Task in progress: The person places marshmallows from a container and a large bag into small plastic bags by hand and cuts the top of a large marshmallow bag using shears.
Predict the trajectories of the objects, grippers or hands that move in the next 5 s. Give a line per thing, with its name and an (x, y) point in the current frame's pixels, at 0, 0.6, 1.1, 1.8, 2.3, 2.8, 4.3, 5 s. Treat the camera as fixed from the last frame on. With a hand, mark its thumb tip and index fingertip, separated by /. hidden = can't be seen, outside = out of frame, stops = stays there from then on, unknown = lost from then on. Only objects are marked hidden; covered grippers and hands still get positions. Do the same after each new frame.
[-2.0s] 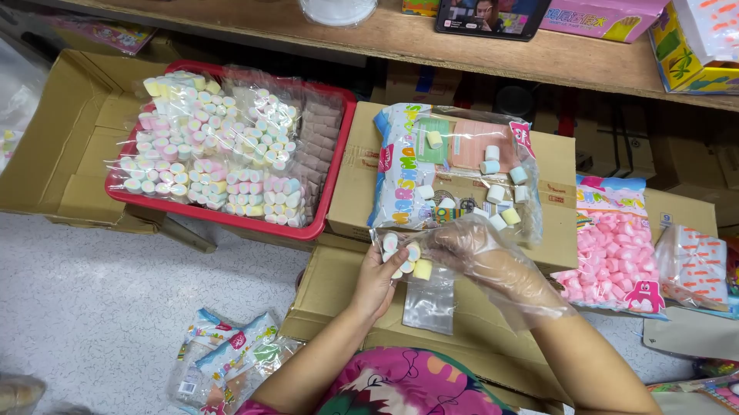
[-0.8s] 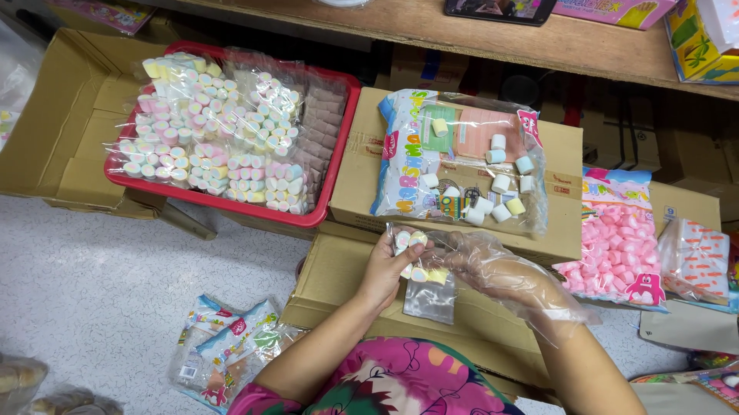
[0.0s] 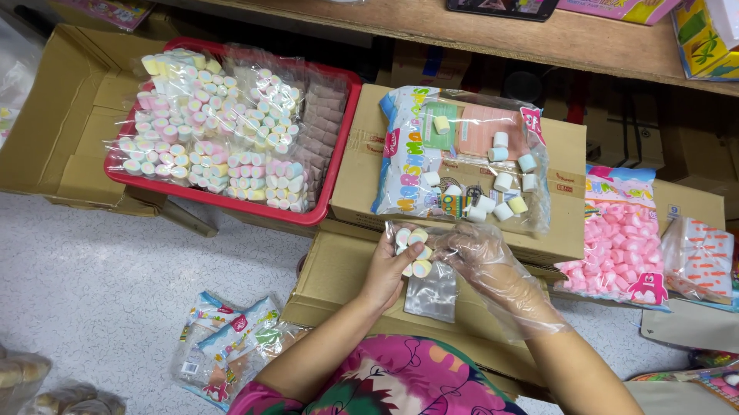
small clear bag of marshmallows: (416, 251) (381, 249) (363, 237) (381, 233) (375, 232) (376, 233) (415, 246) (433, 269)
handful of white marshmallows: hidden hidden hidden hidden hidden hidden (432, 235) (462, 262)
left hand: (422, 245)/(411, 229) (382, 239)/(385, 230) (352, 228)/(359, 222) (370, 216)/(384, 198) (358, 218)/(376, 198) (360, 220)/(377, 200) (399, 236)/(406, 211) (442, 266)/(438, 251)
right hand: (436, 255)/(439, 251) (533, 165)/(526, 161) (502, 202)/(496, 196) (477, 160)/(453, 150) (418, 184)/(416, 173) (464, 163)/(457, 152) (461, 225)/(459, 218) (455, 264)/(458, 256)

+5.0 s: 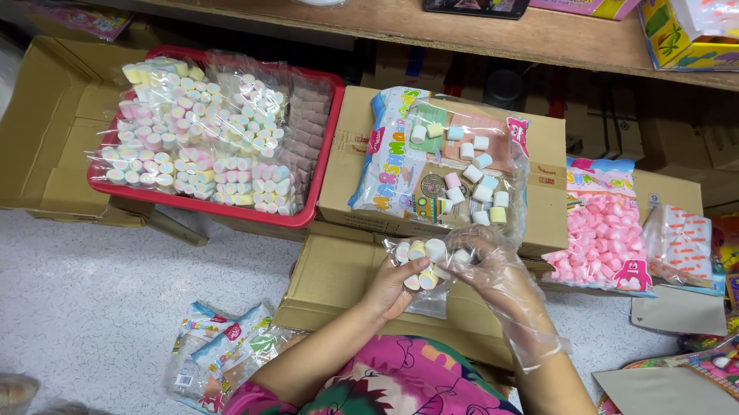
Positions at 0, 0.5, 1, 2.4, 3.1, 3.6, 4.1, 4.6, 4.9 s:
handful of white marshmallows: (450, 252) (449, 252) (449, 252) (445, 263) (442, 267) (442, 262) (438, 272) (435, 268) (433, 270)
left hand: (432, 259)/(427, 244) (430, 257)/(422, 245) (429, 249)/(416, 237) (425, 253)/(412, 237) (432, 259)/(418, 241) (428, 254)/(416, 238) (427, 263)/(416, 242) (425, 259)/(416, 244) (417, 259)/(416, 250)
right hand: (443, 255)/(446, 247) (443, 251)/(447, 245) (442, 258)/(446, 253) (471, 267)/(471, 255) (453, 273)/(455, 267) (454, 264)/(453, 259) (457, 269)/(451, 272) (458, 268)/(449, 271) (467, 270)/(468, 277)

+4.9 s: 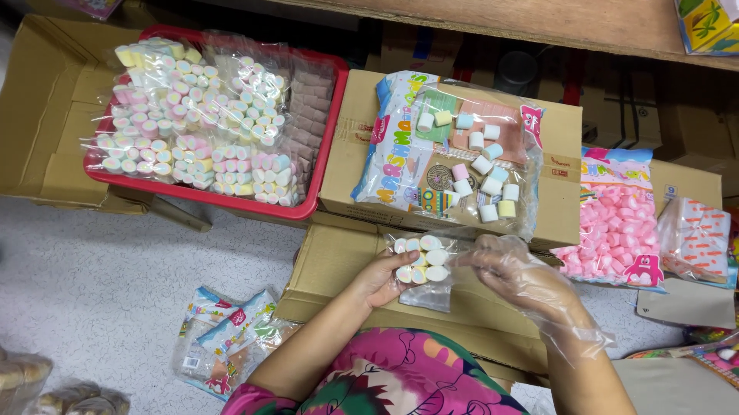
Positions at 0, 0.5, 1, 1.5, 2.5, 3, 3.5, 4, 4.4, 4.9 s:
small clear bag of marshmallows: (421, 259) (414, 257) (392, 257) (400, 260) (394, 249) (392, 246) (403, 255) (408, 256) (411, 256) (417, 249)
handful of white marshmallows: (436, 265) (423, 263) (402, 263) (408, 267) (404, 251) hidden hidden hidden hidden hidden
handful of blue and pink marshmallows: hidden hidden hidden hidden (489, 171) (417, 228) (430, 244) (443, 244) (447, 246) (452, 241)
left hand: (421, 254)/(420, 245) (409, 253)/(416, 239) (387, 252)/(397, 238) (394, 255)/(404, 238) (383, 241)/(398, 234) (343, 234)/(391, 212) (363, 237)/(411, 223) (377, 237)/(417, 225) (398, 251)/(421, 227) (403, 253)/(420, 229)
right hand: (473, 269)/(473, 276) (465, 179)/(460, 168) (449, 122)/(435, 112) (509, 146)/(506, 143) (479, 187)/(478, 164) (455, 227)/(430, 211) (438, 235)/(441, 224) (444, 252)/(448, 241) (444, 252)/(449, 251) (449, 265)/(442, 247)

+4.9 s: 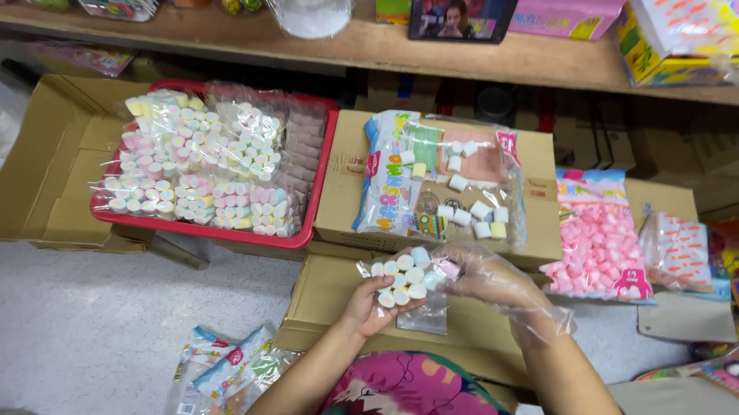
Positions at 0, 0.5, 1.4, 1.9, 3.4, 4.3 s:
handful of blue and pink marshmallows: (436, 267) (438, 273) (443, 282) (438, 276) (438, 270) (434, 285)
left hand: (393, 282)/(408, 259) (391, 287)/(407, 258) (404, 283)/(410, 271) (403, 280)/(412, 270) (399, 280)/(413, 276) (397, 282)/(417, 258)
right hand: (435, 291)/(428, 274) (436, 290)/(434, 280) (440, 297)/(434, 288) (442, 284)/(443, 269) (445, 280)/(440, 257) (443, 283)/(445, 273)

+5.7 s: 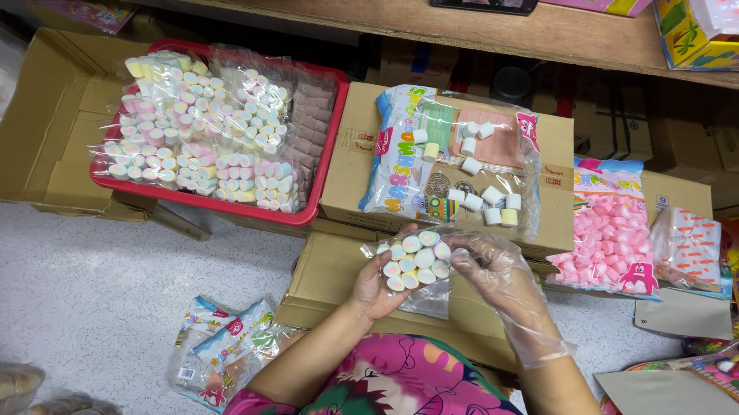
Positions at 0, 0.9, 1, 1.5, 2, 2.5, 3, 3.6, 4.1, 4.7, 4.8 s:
small clear bag of marshmallows: (416, 261) (413, 244) (419, 244) (415, 263) (380, 254) (191, 44) (200, 69) (209, 78) stops
handful of blue and pink marshmallows: (440, 252) (408, 243) (411, 246) (406, 264) hidden hidden hidden hidden hidden hidden hidden
left hand: (391, 248)/(417, 224) (423, 261)/(420, 231) (422, 261)/(419, 229) (418, 288)/(416, 237) (369, 230)/(371, 226) (159, 23)/(166, 24) (176, 42)/(145, 15) (417, 314)/(428, 297) (431, 325)/(414, 309) (442, 318)/(434, 288) (429, 296)/(422, 271)
right hand: (451, 250)/(443, 247) (434, 270)/(442, 210) (416, 287)/(418, 240) (414, 284)/(414, 248) (414, 286)/(413, 248) (463, 293)/(454, 262) (482, 301)/(471, 276) (516, 302)/(510, 279) (481, 339)/(471, 314) (445, 314)/(452, 281) (437, 317)/(445, 279)

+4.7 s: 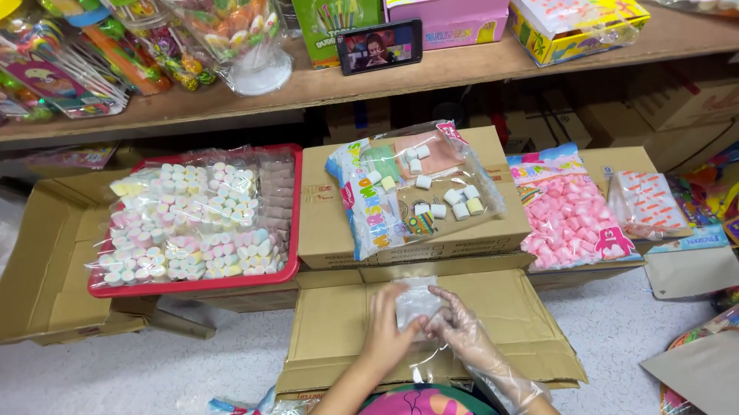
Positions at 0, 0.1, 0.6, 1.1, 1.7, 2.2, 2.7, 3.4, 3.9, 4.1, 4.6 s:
small empty clear plastic bag: (418, 307) (416, 313) (411, 312) (418, 337) (372, 316) (367, 326) (338, 280) (357, 285) (372, 298) stops
large printed bag of pastel marshmallows: (415, 188) (415, 188) (415, 188) (415, 188) (402, 186) (386, 169) (389, 192) (404, 197) stops
left hand: (425, 323)/(414, 299) (413, 309)/(403, 289) (408, 305)/(404, 317) (418, 322)/(403, 314) (372, 317)/(360, 327) (357, 306)/(353, 330) (342, 306)/(341, 315) (320, 303)/(336, 298) (347, 308)/(365, 303) stops
right hand: (431, 321)/(431, 289) (425, 326)/(423, 289) (420, 318)/(417, 280) (423, 323)/(417, 316) (435, 206)/(434, 201) (436, 143)/(445, 158) (416, 204)/(409, 207) (437, 180)/(435, 169) (426, 217)/(416, 192) (413, 182)/(419, 177) (409, 180)/(402, 171)

